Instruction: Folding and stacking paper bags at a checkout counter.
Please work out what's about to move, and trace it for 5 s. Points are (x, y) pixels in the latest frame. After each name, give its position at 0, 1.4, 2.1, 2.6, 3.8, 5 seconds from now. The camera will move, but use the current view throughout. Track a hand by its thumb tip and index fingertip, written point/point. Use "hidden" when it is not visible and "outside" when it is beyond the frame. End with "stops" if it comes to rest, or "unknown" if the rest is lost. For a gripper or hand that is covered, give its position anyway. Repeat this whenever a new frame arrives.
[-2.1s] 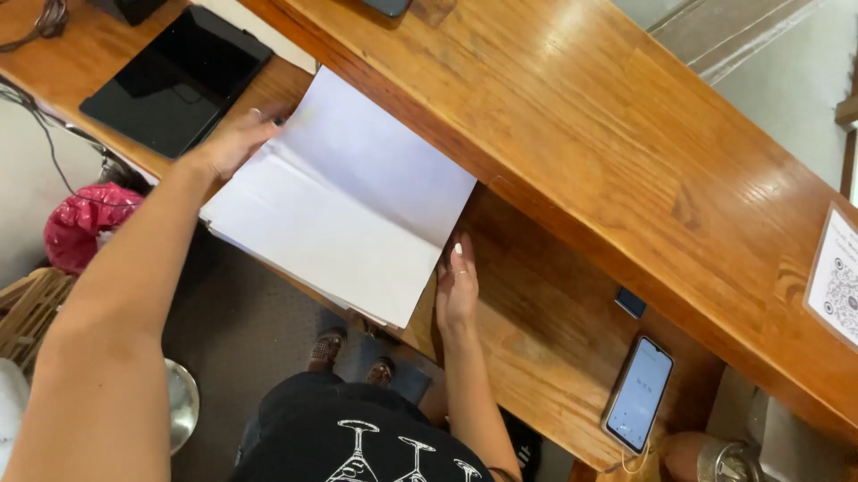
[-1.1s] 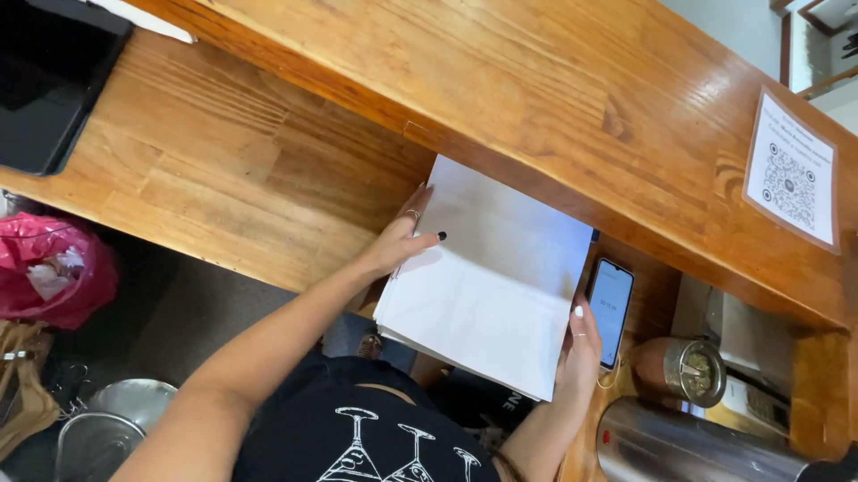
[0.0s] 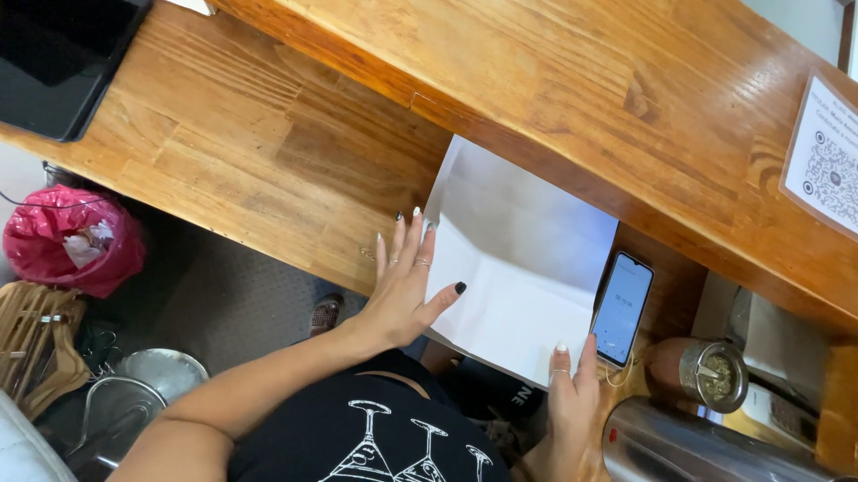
white paper bag: (517, 261) (278, 150) (278, 150) (278, 150) hidden hidden
white paper bag: hidden (496, 257) (509, 256) (508, 257) (267, 146) (267, 146)
left hand: (459, 286)/(431, 225) (230, 189)/(183, 148) (445, 356)/(446, 283) (408, 276)/(404, 240) (174, 174)/(139, 133) (415, 298)/(392, 236)
right hand: (564, 348)/(596, 341) (549, 330)/(563, 309) (556, 363)/(593, 353) (554, 367)/(578, 347) (423, 316)/(415, 276) (558, 366)/(581, 338)

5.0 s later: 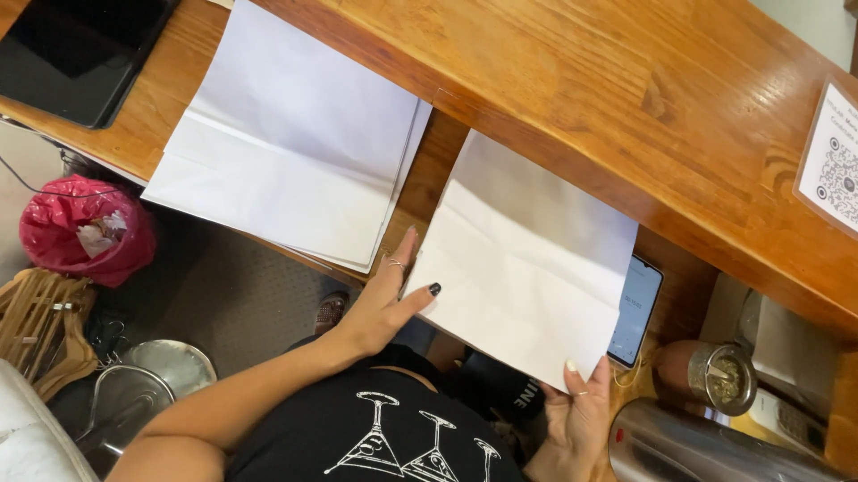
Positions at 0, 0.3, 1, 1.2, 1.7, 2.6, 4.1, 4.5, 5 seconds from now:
white paper bag: (523, 261) (415, 217) (280, 139) (280, 139) (280, 139) (280, 139) hidden hidden hidden
white paper bag: hidden (513, 258) (513, 258) (513, 258) (524, 256) (447, 249) (300, 145) stops
white paper bag: hidden hidden hidden hidden hidden (578, 254) (524, 259) (528, 269) (516, 268)
left hand: (432, 291)/(409, 230) (305, 223)/(289, 191) (193, 178)/(159, 137) (368, 272)/(383, 245) (448, 331)/(462, 278) (348, 245)/(335, 212) (456, 347)/(465, 275) (446, 303)/(441, 238) (442, 275)/(450, 211)
right hand: (568, 366)/(592, 339) (483, 309)/(513, 279) (467, 310)/(468, 273) (559, 343)/(589, 324) (568, 355)/(597, 343) (512, 320)/(530, 288) (562, 358)/(594, 345) (591, 363)/(621, 357) (583, 375)/(616, 360)

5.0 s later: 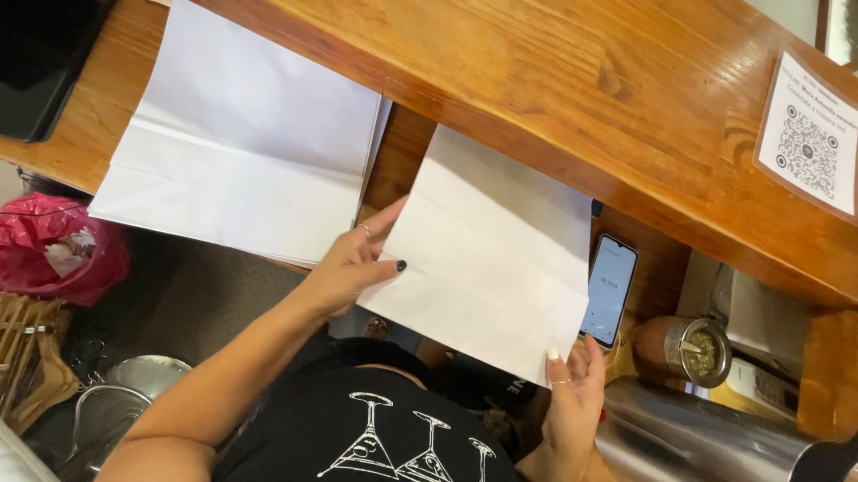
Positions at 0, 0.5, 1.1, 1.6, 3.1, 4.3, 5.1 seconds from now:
white paper bag: (483, 254) (258, 146) (254, 138) (254, 138) hidden hidden hidden
white paper bag: hidden (493, 248) (493, 248) (487, 244) (263, 142) (255, 138) (255, 138)
white paper bag: hidden hidden hidden hidden (493, 248) (487, 245) (290, 171)
left hand: (404, 266)/(411, 200) (128, 155)/(122, 118) (116, 161)/(73, 133) (397, 337)/(413, 278) (139, 163)/(123, 126) (402, 269)/(378, 209) (190, 173)/(178, 123)
right hand: (556, 356)/(590, 339) (361, 249)/(388, 207) (399, 248)/(411, 213) (523, 343)/(562, 332) (360, 245)/(383, 204) (559, 357)/(577, 336) (405, 268)/(415, 241)

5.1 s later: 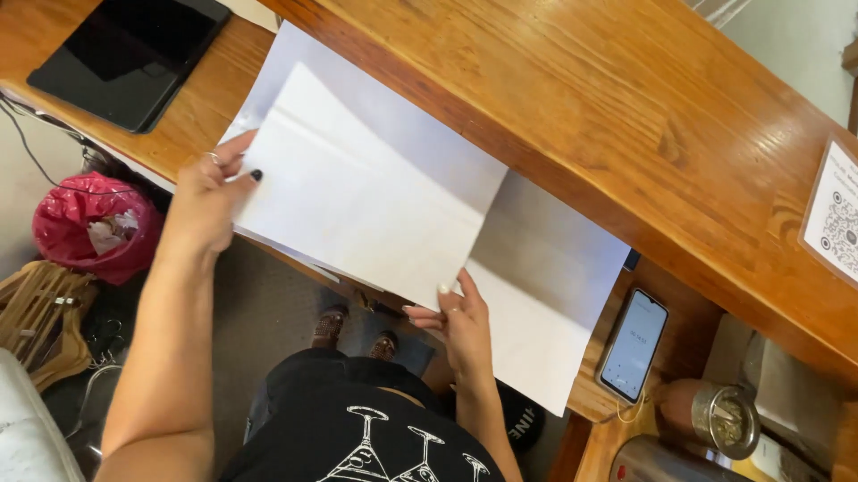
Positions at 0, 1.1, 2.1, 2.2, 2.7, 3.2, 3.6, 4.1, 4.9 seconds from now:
white paper bag: (369, 190) (340, 168) (340, 168) (340, 168) (340, 168) hidden hidden hidden hidden
white paper bag: (543, 288) (531, 285) (525, 298) (529, 300) (484, 281) (328, 166) (334, 163) stops
white paper bag: hidden hidden hidden hidden hidden (530, 282) (530, 282) (529, 286) (452, 259)
left hand: (267, 179)/(265, 134) (448, 359)/(461, 300) (409, 318)/(384, 350) (423, 320)/(431, 307) (387, 246)/(391, 199) (242, 116)/(207, 66) (443, 361)/(464, 284) (469, 360)/(477, 299) (384, 231)/(398, 189)
right hand: (446, 292)/(455, 267) (572, 381)/(604, 387) (599, 434)/(609, 399) (593, 437)/(606, 402) (533, 401)/(552, 368) (410, 284)/(416, 246) (537, 342)/(548, 321) (576, 388)/(601, 373) (506, 353)/(536, 324)

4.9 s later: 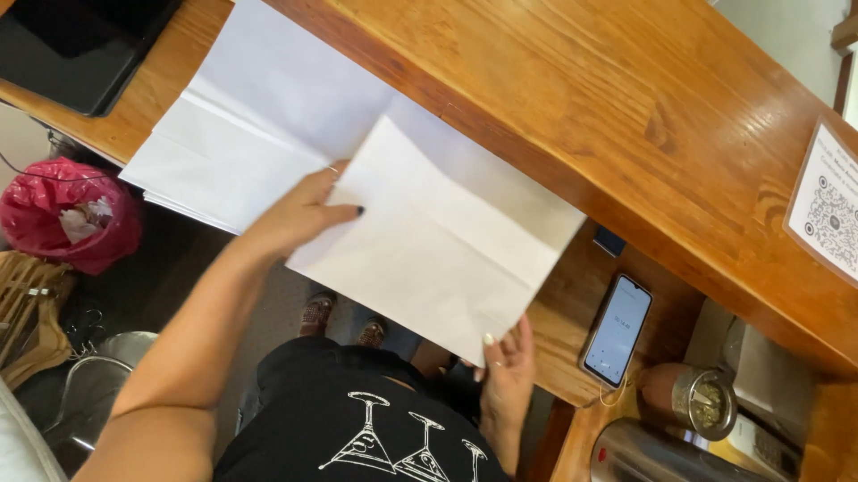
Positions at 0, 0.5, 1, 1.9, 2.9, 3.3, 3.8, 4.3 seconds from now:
stack of white paper bags: hidden hidden (316, 160) (498, 268) (516, 272) hidden hidden hidden
white paper bag: (248, 123) (248, 123) (248, 123) (248, 123) (248, 123) (248, 123) (248, 123) (498, 260)
white paper bag: (432, 241) (297, 148) hidden hidden (522, 268) (482, 257) (302, 150) (308, 146)
left hand: (359, 212)/(374, 169) (198, 116)/(205, 81) (247, 83)/(248, 51) (459, 193)/(456, 157) (450, 301)/(424, 236) (378, 247)/(374, 199) (184, 156)/(175, 126) (366, 265)/(376, 223)
right hand: (487, 335)/(518, 306) (377, 254)/(403, 217) (434, 188)/(428, 172) (598, 295)/(597, 293) (558, 376)/(590, 366) (533, 374)/(570, 345) (389, 299)/(396, 248) (535, 365)/(574, 359)

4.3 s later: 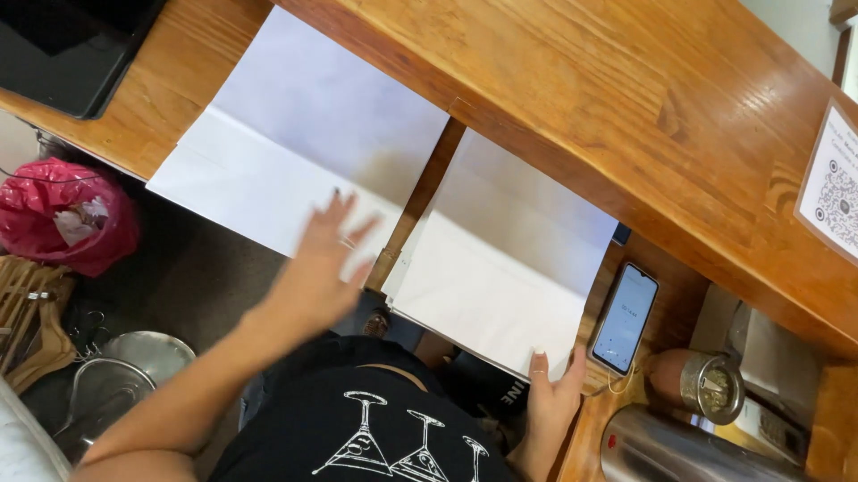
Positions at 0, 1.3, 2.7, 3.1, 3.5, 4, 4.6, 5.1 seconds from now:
white paper bag: hidden (510, 261) (524, 259) (487, 270) (318, 169) (297, 146) (320, 147) (304, 151)
white paper bag: (507, 254) (291, 144) (304, 155) (304, 155) hidden hidden hidden hidden
left hand: (369, 261)/(378, 218) (154, 165)/(136, 128) (446, 296)/(432, 233) (406, 254)/(409, 193) (197, 159)/(204, 95) (195, 103)/(169, 72) (268, 14)/(255, 17) (381, 249)/(380, 202)
right hand: (542, 355)/(581, 347) (369, 274)/(390, 233) (550, 367)/(555, 358) (564, 374)/(570, 352) (411, 280)/(424, 240) (392, 236)/(422, 204) (415, 147)/(447, 140) (545, 300)/(574, 284)

